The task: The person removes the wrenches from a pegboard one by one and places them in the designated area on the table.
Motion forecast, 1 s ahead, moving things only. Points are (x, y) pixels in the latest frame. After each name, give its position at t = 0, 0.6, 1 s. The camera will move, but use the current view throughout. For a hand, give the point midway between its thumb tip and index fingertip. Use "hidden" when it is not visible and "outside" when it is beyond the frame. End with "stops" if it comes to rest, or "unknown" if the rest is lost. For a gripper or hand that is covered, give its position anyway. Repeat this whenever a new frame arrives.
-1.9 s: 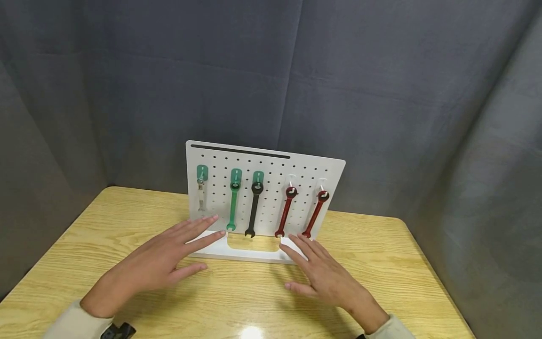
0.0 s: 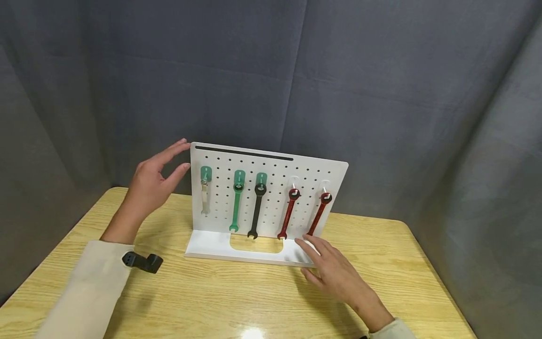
left hand: (195, 157) (198, 146) (202, 144)
right hand: (298, 249) (302, 250) (310, 239)

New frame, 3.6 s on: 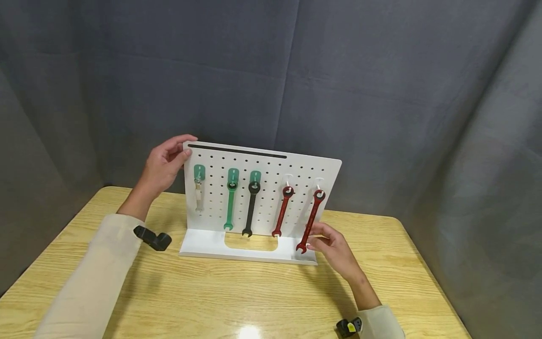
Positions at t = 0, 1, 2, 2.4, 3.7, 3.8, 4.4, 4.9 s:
red combination wrench: (311, 220) (313, 226) (317, 229) (318, 230) (321, 230) (321, 229) (327, 227) (336, 231)
right hand: (308, 229) (307, 235) (311, 235) (315, 231) (317, 229) (317, 228) (324, 225) (332, 229)

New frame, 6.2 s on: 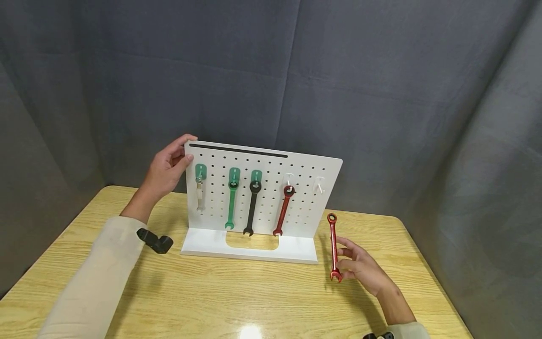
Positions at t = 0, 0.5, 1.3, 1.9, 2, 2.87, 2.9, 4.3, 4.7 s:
red combination wrench: (334, 247) (329, 251) (326, 254) stops
right hand: (331, 246) (328, 249) (325, 251) (324, 251) (324, 251) (325, 256) (325, 256) (309, 237) (297, 231)

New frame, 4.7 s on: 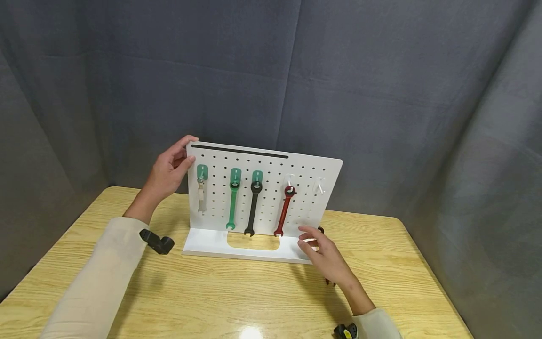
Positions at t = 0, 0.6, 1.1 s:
right hand: (297, 232) (288, 228) (285, 221)

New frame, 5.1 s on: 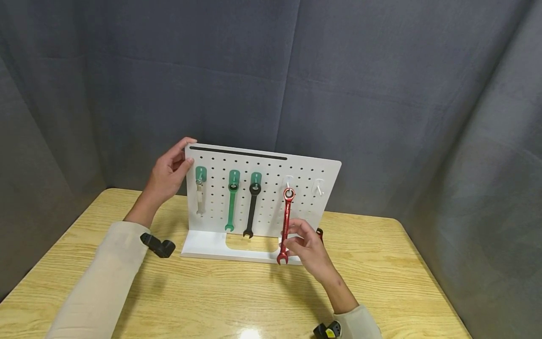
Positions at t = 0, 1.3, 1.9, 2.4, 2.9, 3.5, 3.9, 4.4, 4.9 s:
red combination wrench: (286, 225) (285, 224) (292, 231) (302, 240) (313, 246) (324, 251) (330, 254) (334, 254) (338, 254)
right hand: (285, 229) (285, 228) (291, 234) (301, 243) (312, 248) (321, 252) (327, 254) (332, 253) (336, 252)

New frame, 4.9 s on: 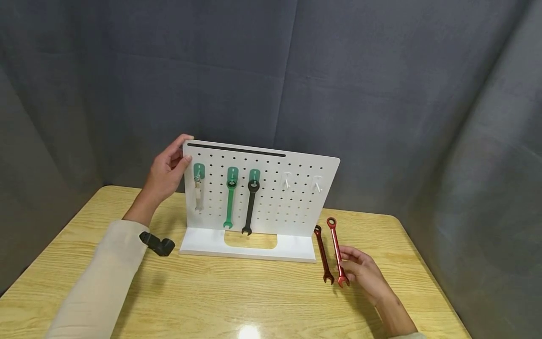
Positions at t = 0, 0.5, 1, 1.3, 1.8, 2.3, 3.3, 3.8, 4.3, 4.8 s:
right hand: (335, 250) (337, 249) (335, 251) (336, 250) (335, 251) (334, 247) (304, 237) (284, 232) (270, 226) (262, 219)

